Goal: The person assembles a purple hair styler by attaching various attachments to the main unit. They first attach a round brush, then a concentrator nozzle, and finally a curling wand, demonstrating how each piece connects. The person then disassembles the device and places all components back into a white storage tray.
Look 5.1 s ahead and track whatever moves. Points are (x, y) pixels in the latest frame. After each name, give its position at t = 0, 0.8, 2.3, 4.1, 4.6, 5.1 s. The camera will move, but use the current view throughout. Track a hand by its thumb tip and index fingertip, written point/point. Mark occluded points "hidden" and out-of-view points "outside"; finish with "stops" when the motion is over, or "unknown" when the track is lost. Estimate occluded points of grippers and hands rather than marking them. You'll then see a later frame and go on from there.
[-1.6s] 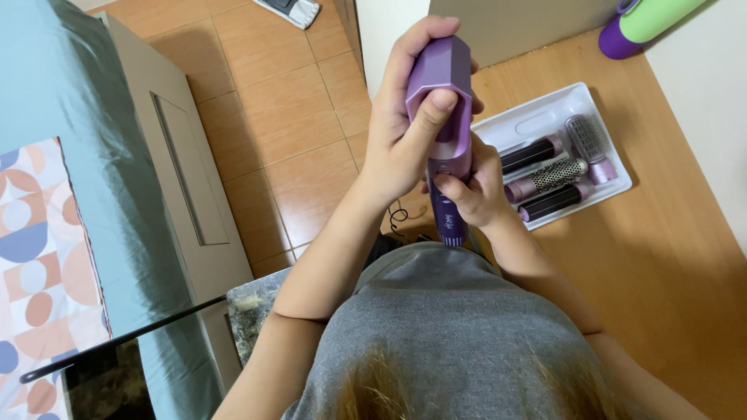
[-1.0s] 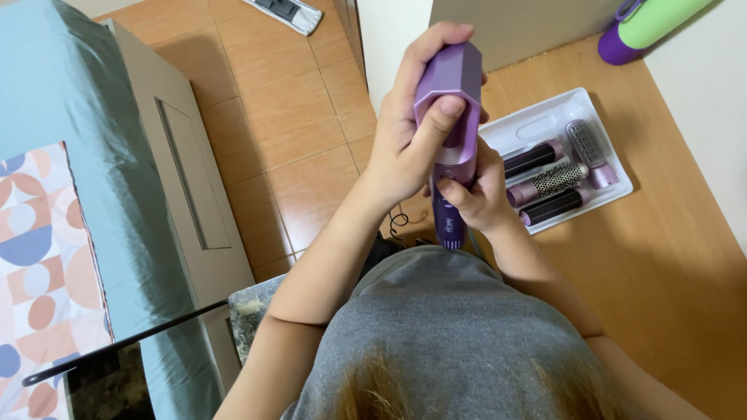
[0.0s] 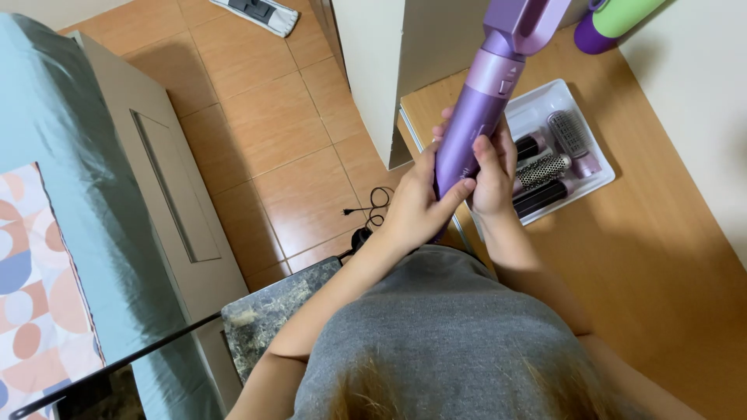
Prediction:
purple hair styler handle with cord: (469, 134) (486, 134) (481, 135) (702, 133) (602, 141) (427, 192)
purple concentrator nozzle: (525, 18) (543, 18) (536, 22) hidden (743, 38) (444, 62)
left hand: (470, 185)/(445, 139) (478, 215)/(453, 160) (473, 216)/(448, 163) (292, 185)/(293, 184) (324, 231)/(336, 217) (385, 117)/(382, 28)
right hand: (477, 138)/(471, 99) (520, 126)/(483, 87) (518, 119)/(472, 107) unknown

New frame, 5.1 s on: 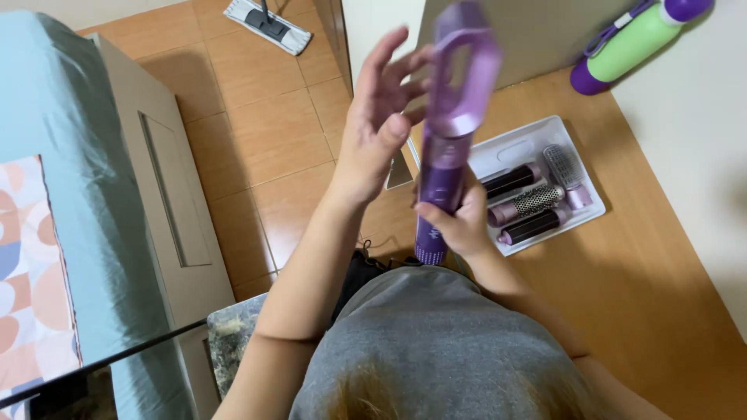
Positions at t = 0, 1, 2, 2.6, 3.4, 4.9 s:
purple hair styler handle with cord: (439, 196) (428, 197) (457, 232) (458, 202) (446, 204) (424, 202)
purple concentrator nozzle: (462, 72) (426, 85) hidden (513, 224) (513, 232) (523, 235)
left hand: (408, 121)/(407, 38) (443, 174)/(439, 126) (466, 246)/(475, 203) (480, 202)/(490, 164) (470, 202)/(477, 163) (448, 200)/(450, 162)
right hand: (416, 206)/(428, 167) (454, 191)/(450, 148) outside/(730, 125) (504, 229)/(529, 206) (498, 245)/(531, 234) (517, 221)/(532, 222)

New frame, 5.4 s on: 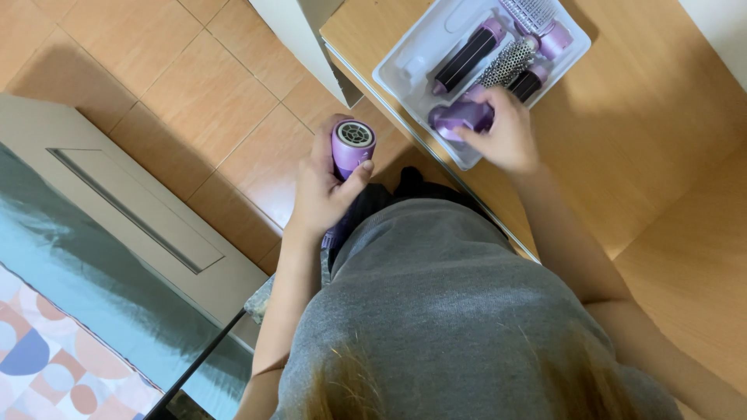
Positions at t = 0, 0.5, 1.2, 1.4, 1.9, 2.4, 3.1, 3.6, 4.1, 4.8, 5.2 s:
purple hair styler handle with cord: (347, 177) (360, 173) (361, 172) (370, 160) (407, 145) (407, 149) (406, 151) (397, 145) stops
purple concentrator nozzle: (461, 119) (457, 129) (456, 133) (456, 132) (503, 130) (515, 138) (479, 143) (481, 144) (542, 132) (474, 146) (473, 148)
left hand: (369, 164)/(347, 119) (382, 164)/(365, 118) (382, 164)/(365, 118) (388, 158)/(372, 112) (416, 159)/(420, 133) (424, 164)/(422, 138) (421, 168)/(421, 142) (417, 158)/(419, 135) (415, 157)/(413, 129) stops
right hand: (455, 128)/(479, 102) (457, 146)/(470, 123) (461, 149)/(463, 130) (462, 150)/(463, 132) (515, 146)/(536, 125) (523, 157)/(547, 118) (492, 160)/(491, 128) (485, 160)/(494, 131) (599, 123)/(526, 109) (488, 143)/(483, 134) (486, 148)/(486, 137)

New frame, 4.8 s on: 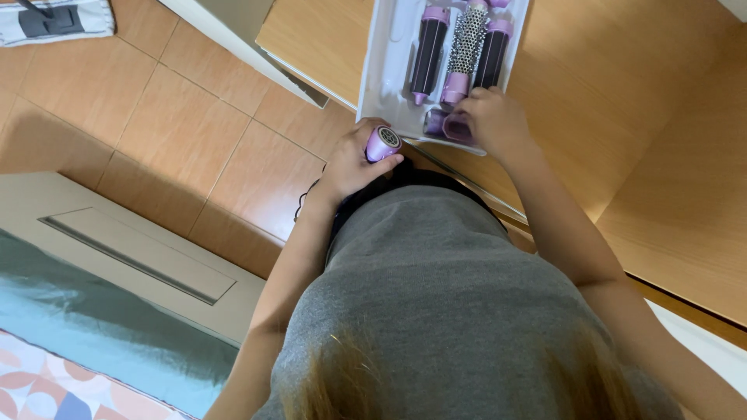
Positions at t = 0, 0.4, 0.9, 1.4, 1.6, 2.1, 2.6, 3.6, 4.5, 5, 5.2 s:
purple hair styler handle with cord: (377, 152) (376, 152) (370, 150) (363, 153) (357, 157) (341, 195) (364, 213) (371, 222) (363, 168) (364, 185) (365, 180)
round bristle brush attachment: (466, 45) (466, 45) (466, 45) (463, 52) (457, 54) (443, 61) (438, 91) (453, 89) outside (172, 173) (178, 146)
white storage tray: (442, 50) (441, 52) (439, 48) (446, 74) stops
left hand: (398, 159)/(389, 134) (396, 159)/(387, 136) (392, 157)/(381, 128) (389, 154)/(376, 131) (383, 155)/(371, 136) (370, 163)/(349, 128) (415, 200)/(395, 149) (416, 217)/(400, 168) (326, 135)/(278, 59) (9, 56)/outside (33, 45)/(20, 22)
right hand: (465, 121)/(457, 113) (464, 127)/(462, 116) (430, 158)/(444, 106) (479, 73)/(448, 56) (475, 77)/(444, 58) (442, 82)/(433, 40) (426, 91)/(397, 106) (412, 127)/(410, 127) (372, 216)/(345, 122) (364, 218)/(349, 191) (367, 214)/(348, 185)

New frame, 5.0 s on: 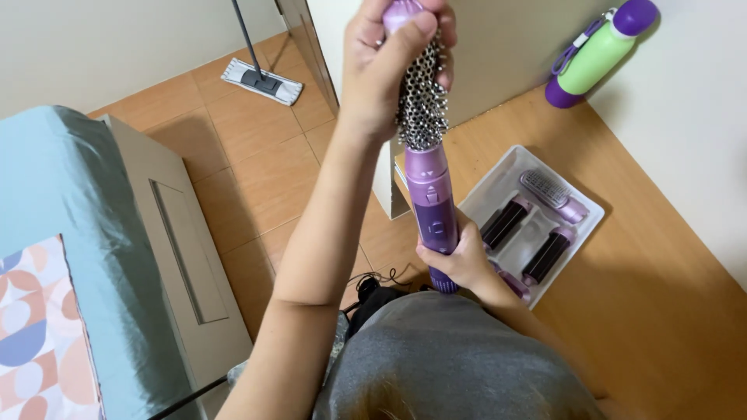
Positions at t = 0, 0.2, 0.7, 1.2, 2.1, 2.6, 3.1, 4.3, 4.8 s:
purple hair styler handle with cord: (435, 228) (436, 227) (435, 231) (455, 200) (448, 232) (447, 232) (458, 239) (444, 227) (458, 222)
round bristle brush attachment: (421, 99) (416, 99) (412, 110) (462, 49) (555, 113) (544, 110) (578, 139) (562, 122) (568, 131)
left hand: (426, 20)/(433, 9) (414, 26)/(418, 17) (416, 42)/(415, 30) (462, 165)/(460, 128) (487, 206)/(490, 190) (485, 204)/(483, 190) (497, 227)/(498, 204) (480, 219)/(475, 186) (489, 226)/(481, 192)
right hand: (417, 249)/(423, 224) (419, 249)/(422, 222) (421, 255)/(423, 230) (437, 213)/(442, 187) (543, 96)/(551, 78) (545, 109)/(537, 80) (563, 126)/(571, 110) (558, 111)/(561, 93) (551, 125)/(553, 113)

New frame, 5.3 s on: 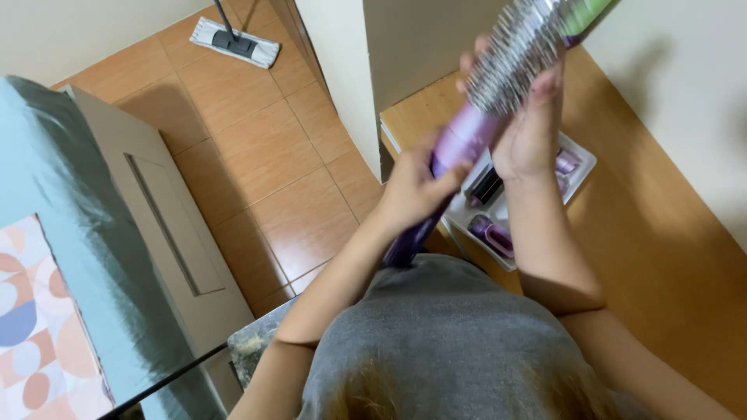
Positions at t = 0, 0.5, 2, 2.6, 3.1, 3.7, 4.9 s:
purple hair styler handle with cord: (430, 198) (424, 174) (427, 172) (454, 195) (400, 204) (421, 211) (418, 216)
round bristle brush attachment: (514, 58) (379, 28) (416, 33) (548, 108) (698, 127) (536, 189) (528, 196)
purple flat brush attachment: (565, 161) (565, 161) (565, 161) (565, 161) (565, 161) (565, 161) (584, 125)
left hand: (468, 170)/(464, 143) (404, 120)/(419, 111) (436, 131)/(431, 101) (479, 195)/(475, 150) (433, 199)/(429, 167) (453, 216)/(451, 182) (448, 220)/(446, 186)
right hand: (544, 81)/(526, 20) (417, 186)/(418, 169) (427, 182)/(417, 163) (521, 110)/(527, 96) outside/(731, 108) (524, 184)/(574, 173) (572, 172)/(575, 156)

